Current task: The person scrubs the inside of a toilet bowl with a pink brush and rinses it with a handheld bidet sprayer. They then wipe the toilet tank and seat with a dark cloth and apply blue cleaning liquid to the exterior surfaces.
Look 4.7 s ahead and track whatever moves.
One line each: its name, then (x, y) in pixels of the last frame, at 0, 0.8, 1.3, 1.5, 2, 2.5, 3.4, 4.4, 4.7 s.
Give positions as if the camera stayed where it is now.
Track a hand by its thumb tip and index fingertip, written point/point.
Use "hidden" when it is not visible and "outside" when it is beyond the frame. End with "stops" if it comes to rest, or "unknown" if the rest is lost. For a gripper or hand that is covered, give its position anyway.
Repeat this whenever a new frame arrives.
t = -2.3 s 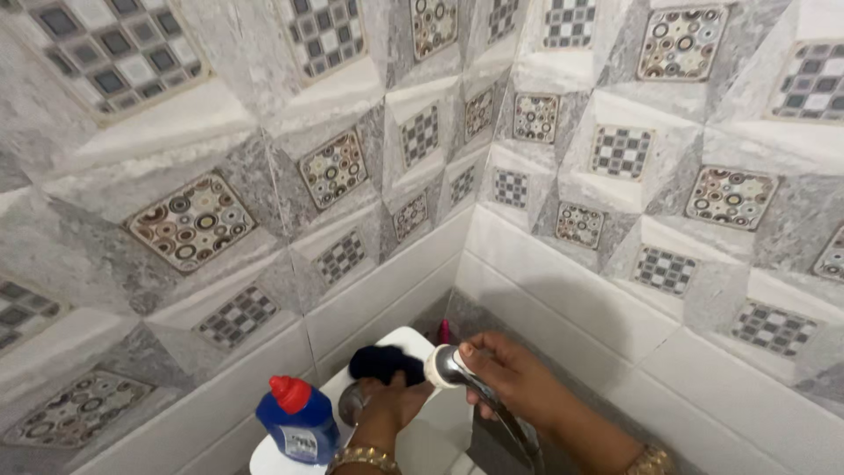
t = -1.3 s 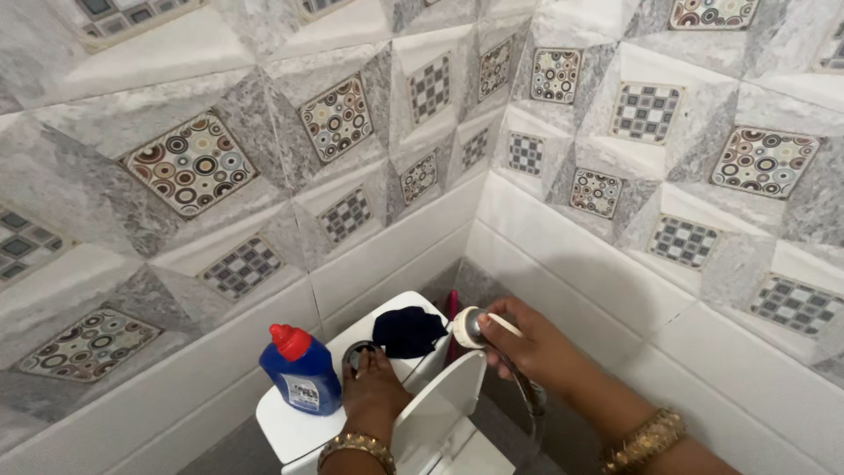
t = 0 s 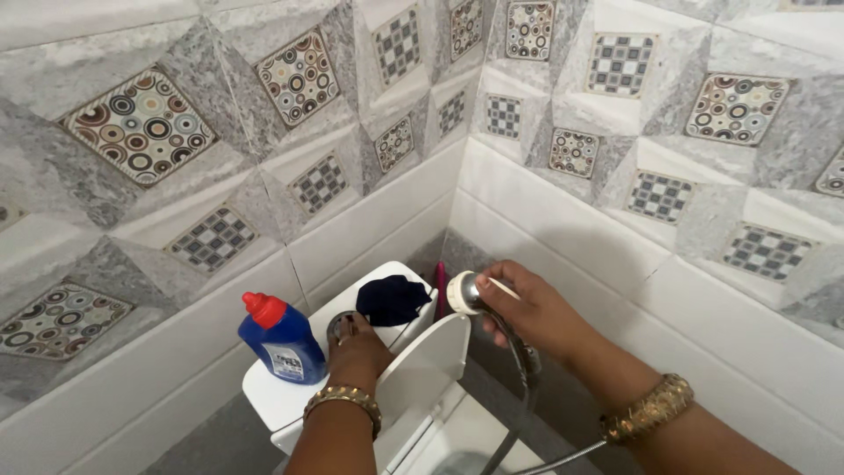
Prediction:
chrome handheld bidet sprayer: (475, 296) (479, 303) (474, 302) (479, 302) (487, 302) (478, 309) (536, 337) outside outside
left hand: (395, 351)/(353, 311) (387, 341)/(338, 301) (395, 343)/(348, 306) (398, 328)/(352, 298) (397, 336)/(356, 329) (395, 345)/(355, 324) (458, 331)/(423, 318) outside outside
right hand: (481, 281)/(477, 290) (486, 288)/(481, 298) (479, 289)/(472, 299) (485, 288)/(478, 297) (498, 286)/(490, 299) (490, 292)/(479, 306) (554, 305)/(527, 324) outside outside

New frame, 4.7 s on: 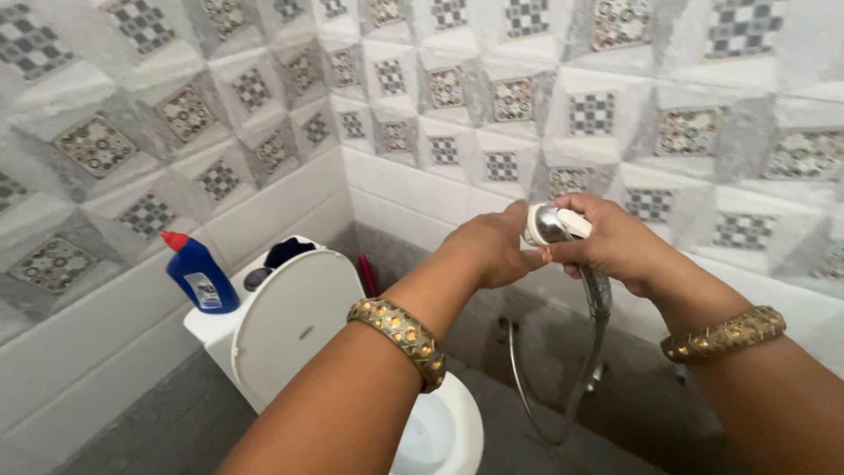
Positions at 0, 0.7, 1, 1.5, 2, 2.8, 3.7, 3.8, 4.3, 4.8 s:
chrome handheld bidet sprayer: (555, 227) (724, 284) (743, 290) (707, 304) (682, 307) (681, 315) (672, 329) stops
left hand: (547, 261)/(520, 221) (695, 295)/(677, 256) (718, 299)/(700, 267) (682, 308)/(668, 286) (663, 325)/(657, 318) (669, 327)/(667, 317) (659, 336)/(664, 329) (654, 341)/(653, 333) (590, 300)/(587, 285) (476, 275)/(474, 254)
right hand: (543, 257)/(539, 224) (706, 311)/(696, 286) (733, 313)/(721, 282) (708, 324)/(699, 297) (683, 320)/(677, 300) (679, 325)/(675, 306) (686, 333)/(679, 322) (686, 335)/(678, 322) (601, 291)/(599, 270) (498, 268)/(490, 245)

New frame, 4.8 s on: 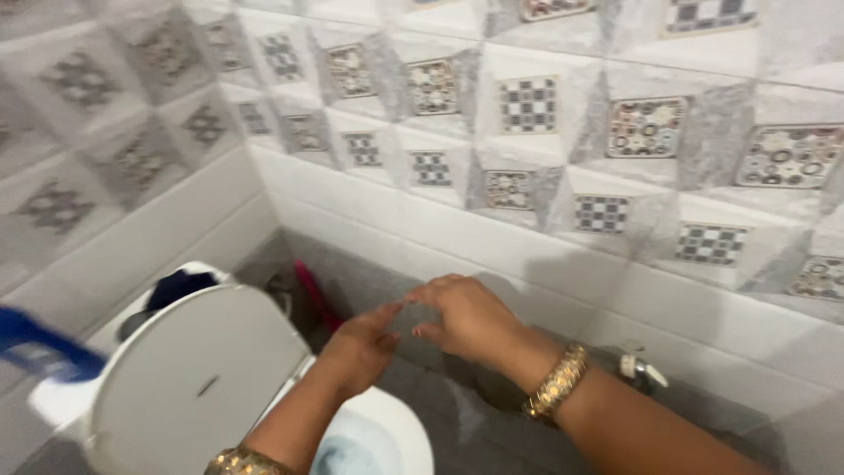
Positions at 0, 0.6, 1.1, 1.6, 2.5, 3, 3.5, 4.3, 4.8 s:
white toilet lid: (198, 380) (198, 380) (198, 380) (198, 380) (207, 345) (210, 357) (204, 362) (230, 375) (281, 453)
left hand: (395, 334)/(396, 301) (160, 405)/(150, 360) (129, 427)/(102, 384) (26, 432)/outside (50, 404)/(40, 378) (103, 365)/(67, 340) (118, 370)/(83, 345) (189, 433)/(161, 393) (204, 471)/(189, 433)
right hand: (419, 334)/(409, 300) (256, 377)/(235, 332) (202, 406)/(180, 357) (107, 384)/(104, 327) (181, 330)/(167, 300) (165, 335)/(146, 286) (166, 348)/(135, 304) (235, 382)/(224, 335) (278, 426)/(269, 385)

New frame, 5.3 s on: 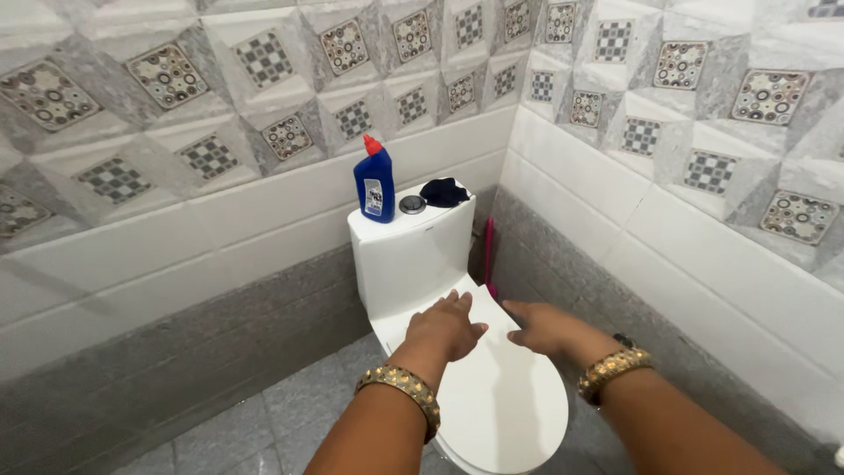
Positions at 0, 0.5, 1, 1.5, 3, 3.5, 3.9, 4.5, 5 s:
dark cloth: (443, 193) (443, 193) (443, 193) (443, 193) (443, 193) (443, 193) (443, 193) (425, 208) (424, 209)
left hand: (483, 327)/(466, 295) (478, 325)/(458, 287) (488, 325)/(468, 288) (485, 284)/(464, 244) (497, 230)/(470, 205) (485, 222)/(459, 200) (481, 214)/(447, 204) (430, 222)/(409, 209) (437, 224)/(404, 208)
right hand: (511, 337)/(509, 303) (557, 340)/(552, 299) (565, 336)/(562, 291) (579, 294)/(565, 248) (548, 206)/(525, 183) (528, 193)/(506, 169) (495, 202)/(476, 187) (427, 219)/(415, 204) (428, 220)/(413, 205)

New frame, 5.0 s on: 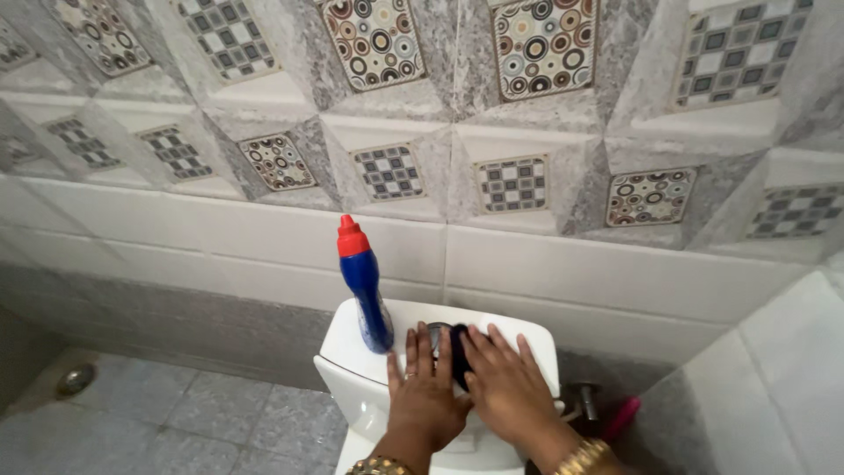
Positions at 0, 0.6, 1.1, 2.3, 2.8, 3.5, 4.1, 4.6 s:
dark cloth: (467, 354) (492, 342) (518, 331) (481, 358) (491, 354) (492, 365) (503, 369) (506, 360)
left hand: (474, 394)/(441, 330) (483, 404)/(440, 327) (481, 405)/(440, 328) (484, 398)/(445, 325) (484, 404)/(448, 324) (478, 400)/(446, 325) (459, 400)/(445, 320) (418, 405)/(442, 341)
right hand: (469, 372)/(465, 330) (495, 365)/(491, 321) (517, 349)/(524, 312) (485, 379)/(493, 343) (493, 375)/(502, 338) (498, 379)/(497, 341) (503, 378)/(513, 339) (506, 364)/(531, 344)

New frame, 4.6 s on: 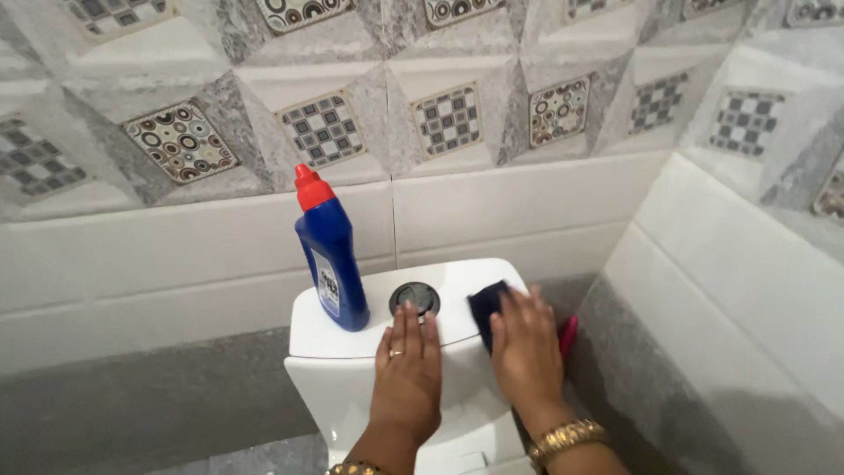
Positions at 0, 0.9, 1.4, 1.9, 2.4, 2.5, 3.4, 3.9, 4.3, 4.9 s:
dark cloth: (491, 309) (485, 372) (508, 366) (479, 312) (404, 343) (437, 326) (439, 306) (428, 311) (405, 324) (387, 366)
blue cleaner bottle with red cap: (331, 252) (331, 252) (331, 252) (331, 252) (331, 252) (331, 252) (331, 252) (331, 252) (324, 256) (396, 220)
left hand: (420, 388)/(425, 316) (424, 382)/(435, 339) (424, 374)/(434, 341) (409, 409)/(433, 346) (337, 410)/(366, 353) (336, 415)/(364, 356) (330, 428)/(354, 362) (344, 385)/(347, 341) (338, 306)/(277, 227) (378, 248)/(357, 217)
right hand: (492, 313)/(504, 290) (484, 360)/(502, 359) (519, 354)/(519, 359) (477, 324)/(487, 304) (415, 354)/(419, 330) (445, 343)/(450, 323) (441, 321)/(456, 292) (423, 328)/(453, 302) (398, 343)/(428, 317) (349, 344)/(369, 308)

